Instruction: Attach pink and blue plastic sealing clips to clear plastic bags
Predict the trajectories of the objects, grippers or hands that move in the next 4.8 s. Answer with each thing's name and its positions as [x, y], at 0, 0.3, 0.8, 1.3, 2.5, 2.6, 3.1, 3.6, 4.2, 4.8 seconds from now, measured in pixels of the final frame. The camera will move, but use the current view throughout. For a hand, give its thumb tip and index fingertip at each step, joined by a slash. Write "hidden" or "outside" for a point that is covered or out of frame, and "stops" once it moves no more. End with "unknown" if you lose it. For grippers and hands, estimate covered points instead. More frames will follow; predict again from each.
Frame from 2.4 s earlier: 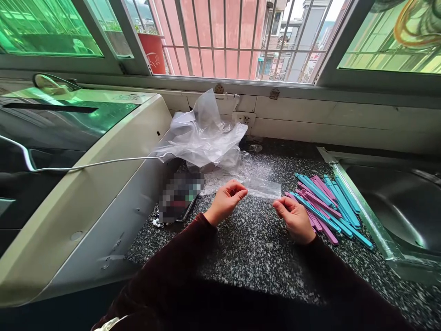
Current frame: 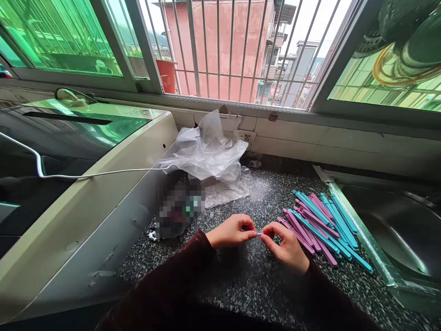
clear flat plastic bag: [256, 250] [257, 251] [255, 243] [254, 233] [253, 236] [253, 237] [254, 242] [256, 248] stops
left hand: [258, 234]/[254, 236] [260, 237]/[256, 236] [258, 231]/[252, 231] [249, 212]/[244, 217] [252, 218]/[248, 222] [253, 218]/[248, 223] [258, 226]/[253, 228] [258, 227]/[254, 231] [257, 231]/[254, 235] [257, 232]/[255, 236]
right hand: [262, 233]/[263, 238] [262, 233]/[263, 239] [264, 234]/[265, 241] [263, 231]/[266, 241] [261, 238]/[264, 248] [260, 241]/[265, 251] [263, 233]/[265, 241] [266, 230]/[266, 234] [263, 233]/[264, 239] [264, 234]/[264, 239]

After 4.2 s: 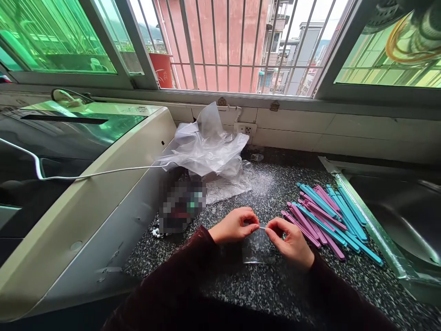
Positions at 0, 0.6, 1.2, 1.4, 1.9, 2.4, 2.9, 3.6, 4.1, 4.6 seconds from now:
clear flat plastic bag: [258, 246] [258, 246] [257, 243] [258, 238] [261, 238] [270, 229] [258, 217] [253, 210] [254, 221] [255, 221]
pink sealing clip: [302, 229] [302, 229] [302, 229] [302, 229] [302, 229] [302, 229] [302, 229] [297, 219] [269, 216] [268, 213]
left hand: [259, 226]/[257, 230] [259, 227]/[257, 231] [258, 224]/[256, 228] [258, 221]/[255, 223] [260, 225]/[257, 226] [261, 234]/[255, 238] [254, 214]/[252, 217] [251, 206]/[247, 211] [252, 209]/[253, 210] [252, 211]/[253, 211]
right hand: [266, 228]/[267, 234] [267, 229]/[267, 234] [266, 228]/[266, 234] [269, 225]/[269, 232] [271, 222]/[272, 228] [282, 214]/[281, 219] [305, 205]/[301, 204] [300, 220]/[304, 225] [271, 219]/[268, 218] [277, 214]/[274, 225]

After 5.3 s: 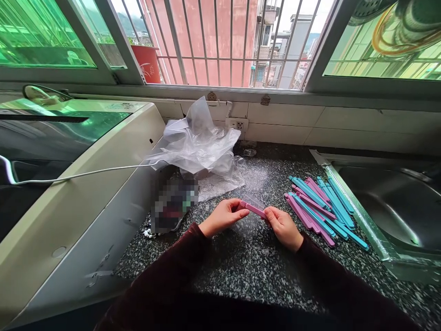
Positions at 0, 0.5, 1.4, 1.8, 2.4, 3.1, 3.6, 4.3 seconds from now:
clear flat plastic bag: [251, 218] [241, 209] [243, 214] [245, 216] [241, 216] [238, 210] [244, 204] [248, 211]
pink sealing clip: [256, 211] [247, 200] [251, 210] [251, 211] [251, 208] [266, 204] [286, 193] [262, 209]
left hand: [250, 211]/[247, 213] [232, 188]/[231, 200] [238, 192]/[236, 210] [241, 198]/[238, 212] [239, 193]/[237, 208] [231, 187]/[232, 203] [239, 196]/[237, 201] [245, 199]/[243, 207]
right hand: [263, 208]/[268, 222] [275, 200]/[267, 206] [259, 215]/[260, 217] [260, 217]/[263, 216] [263, 213]/[260, 209] [265, 206]/[264, 201] [283, 191]/[286, 187] [262, 213]/[261, 207]

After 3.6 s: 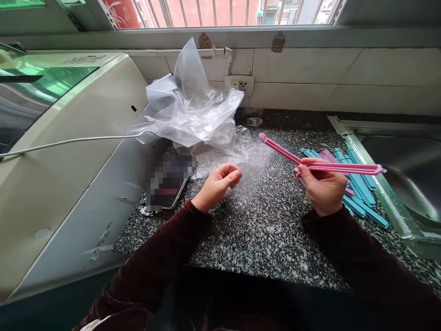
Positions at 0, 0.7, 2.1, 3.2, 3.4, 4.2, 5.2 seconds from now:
clear flat plastic bag: [247, 180] [252, 188] [251, 193] [251, 191] stops
pink sealing clip: [307, 165] [273, 185] [253, 185] [253, 180] [252, 181] [252, 181] [249, 179]
left hand: [241, 171]/[239, 177] [249, 174]/[246, 184] [253, 184]/[250, 192] [249, 176]/[248, 186] [247, 174]/[242, 187] [245, 174]/[244, 183] [250, 179]/[245, 192]
right hand: [296, 164]/[300, 160] [269, 190]/[268, 184] [273, 195]/[269, 186] [270, 195]/[266, 190] [270, 196]/[266, 192] [271, 193]/[267, 186] [270, 190]/[267, 185]

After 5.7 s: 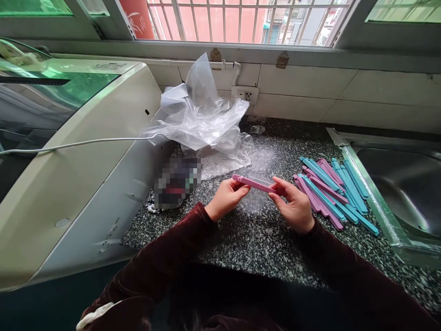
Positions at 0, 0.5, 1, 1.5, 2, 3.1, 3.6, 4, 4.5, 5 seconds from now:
clear flat plastic bag: [255, 193] [255, 192] [256, 194] [261, 192] [252, 193] [303, 141] [307, 141] stops
pink sealing clip: [254, 184] [256, 184] [257, 184] [261, 180] [254, 178] [314, 135] [318, 140] [323, 135] [319, 139] [319, 139]
small crinkled clear plastic bag: [258, 129] [258, 129] [258, 129] [258, 129] [258, 129] [258, 129] [264, 128] [270, 127] [270, 181] [263, 190]
left hand: [257, 186]/[252, 190] [251, 180]/[249, 186] [252, 183]/[248, 187] [258, 195]/[252, 200] [246, 177]/[244, 179] [295, 142]/[294, 139] [265, 124]/[261, 123] [266, 128]/[267, 130] [260, 183]/[261, 184] [256, 189]/[258, 191]
right hand: [270, 194]/[272, 177] [269, 194]/[268, 190] [271, 193]/[272, 195] [277, 188]/[275, 193] [260, 200]/[263, 203] [318, 143]/[321, 147] [317, 145]/[324, 149] [325, 147]/[324, 149] [290, 185]/[286, 182] [274, 193]/[272, 191]

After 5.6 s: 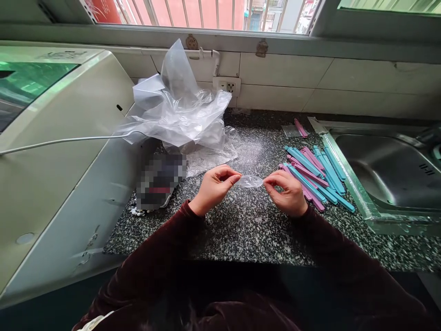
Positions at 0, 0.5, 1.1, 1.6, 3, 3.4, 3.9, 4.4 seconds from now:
small crinkled clear plastic bag: [251, 182] [251, 183] [254, 183] [249, 179] [262, 172] [254, 175] [250, 188] [251, 194]
left hand: [241, 175]/[241, 180] [243, 177]/[242, 182] [244, 180]/[241, 181] [240, 173]/[236, 177] [251, 188]/[247, 173] [242, 178]/[240, 181] [241, 177]/[238, 182] [246, 186]/[244, 187]
right hand: [265, 182]/[263, 185] [263, 185]/[261, 184] [269, 181]/[269, 185] [264, 184]/[263, 189] [277, 172]/[277, 177] [266, 184]/[269, 173] [263, 187]/[264, 193] [260, 189]/[261, 196]

